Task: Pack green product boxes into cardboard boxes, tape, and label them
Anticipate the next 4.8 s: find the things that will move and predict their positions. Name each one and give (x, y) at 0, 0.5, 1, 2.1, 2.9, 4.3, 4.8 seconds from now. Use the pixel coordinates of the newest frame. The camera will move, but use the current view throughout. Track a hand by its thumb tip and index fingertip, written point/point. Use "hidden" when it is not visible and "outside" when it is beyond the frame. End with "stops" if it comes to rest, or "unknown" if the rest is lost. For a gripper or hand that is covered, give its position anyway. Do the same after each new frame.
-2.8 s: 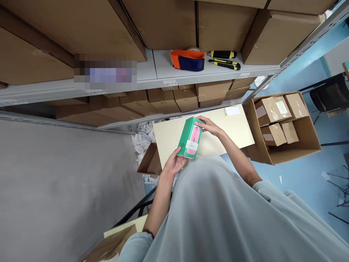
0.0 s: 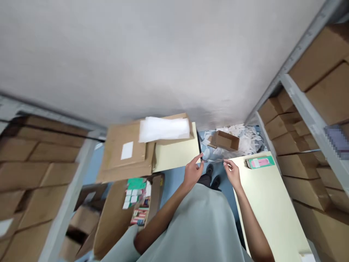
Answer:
small cardboard box with white label: (127, 147) (127, 147) (127, 147) (105, 152) (214, 180) (295, 244) (291, 233)
left hand: (204, 162)/(203, 155) (150, 176)/(151, 170) (108, 177)/(110, 175) (94, 174)/(94, 173) (188, 166)/(187, 162) (281, 213)/(275, 210) (271, 225)/(276, 214)
right hand: (224, 163)/(222, 161) (169, 174)/(169, 173) (128, 165)/(131, 166) (98, 170)/(108, 166) (241, 225)/(250, 218) outside (275, 248)/(279, 245)

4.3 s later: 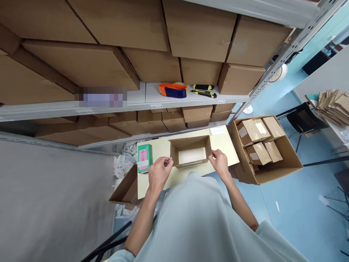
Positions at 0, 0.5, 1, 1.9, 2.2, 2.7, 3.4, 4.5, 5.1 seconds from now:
small cardboard box with white label: (191, 151) (184, 154) (183, 153) (183, 143) (182, 147) (183, 147) (163, 149) stops
orange and blue tape dispenser: (173, 90) (173, 90) (173, 90) (173, 90) (173, 90) (173, 90) (170, 90) (184, 136) (179, 150)
left hand: (171, 159)/(171, 163) (180, 169)/(175, 161) (172, 160)/(173, 155) (176, 145)/(171, 147) (172, 146)/(168, 147) (173, 148)/(170, 150) (166, 114)/(165, 109) (182, 148)/(182, 147) (163, 145)/(165, 142)
right hand: (210, 155)/(207, 153) (197, 164)/(197, 158) (201, 152)/(201, 147) (196, 137)/(199, 137) (193, 145)/(194, 145) (195, 146)/(196, 146) (172, 97)/(173, 92) (178, 143)/(180, 141) (179, 158)/(182, 153)

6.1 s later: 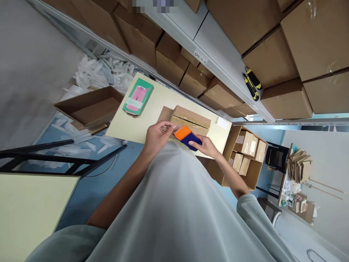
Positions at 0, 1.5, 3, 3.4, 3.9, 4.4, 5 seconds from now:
small cardboard box with white label: (187, 122) hidden (197, 131) (197, 130) (196, 129) (195, 130) (191, 130)
orange and blue tape dispenser: (188, 138) (193, 124) (224, 140) (224, 140) (219, 139) (213, 138) (235, 81)
right hand: (188, 142)/(191, 144) (188, 126)/(199, 128) (222, 144)/(224, 145) (226, 144)/(225, 145) (217, 141)/(220, 143) (214, 141)/(212, 140) (235, 93)/(238, 87)

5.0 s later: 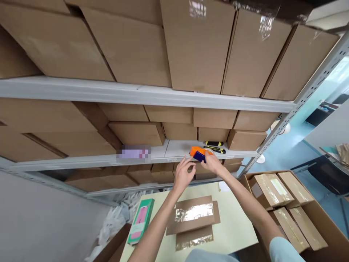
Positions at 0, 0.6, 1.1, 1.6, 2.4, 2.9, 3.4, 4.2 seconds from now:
small cardboard box with white label: (194, 218) (194, 218) (200, 213) (200, 216) (196, 207) (195, 217) (192, 218) (189, 221)
orange and blue tape dispenser: (200, 154) (191, 149) stops
left hand: (193, 166)/(196, 165) (176, 190)/(181, 187) (194, 214)/(185, 216) (186, 213)/(182, 212) (177, 240)/(176, 229) (176, 218)/(176, 212) (168, 236)/(165, 230) (187, 242)/(186, 247)
right hand: (203, 161)/(204, 154) (208, 167)/(207, 158) (211, 207)/(217, 202) (217, 203)/(217, 200) (213, 223)/(216, 223) (216, 199)/(212, 208) unknown

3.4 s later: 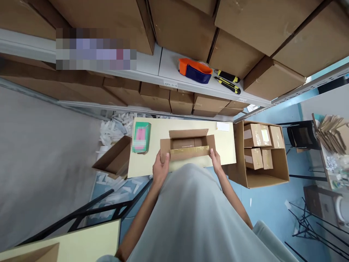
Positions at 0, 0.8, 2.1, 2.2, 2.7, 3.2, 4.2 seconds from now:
small cardboard box with white label: (188, 146) (186, 147) outside outside outside outside outside
left hand: (166, 154)/(162, 149) (184, 160)/(182, 162) outside outside outside outside outside

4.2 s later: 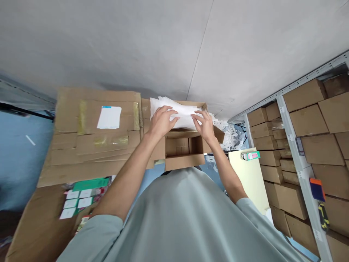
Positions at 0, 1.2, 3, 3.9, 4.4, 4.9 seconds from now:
white foam sheet: (181, 116) (187, 121) (175, 147) (181, 144) stops
white foam sheet: hidden hidden (181, 116) (181, 116) (181, 116) (184, 132)
left hand: (181, 118)/(178, 113) (179, 121)/(181, 118) (172, 147)/(175, 145) (170, 121)/(173, 123) (172, 111)/(175, 112) (183, 126)/(182, 124)
right hand: (193, 118)/(189, 117) (199, 116)/(194, 113) (175, 150)/(174, 146) (188, 126)/(186, 124) (191, 120)/(190, 117) (183, 133)/(183, 125)

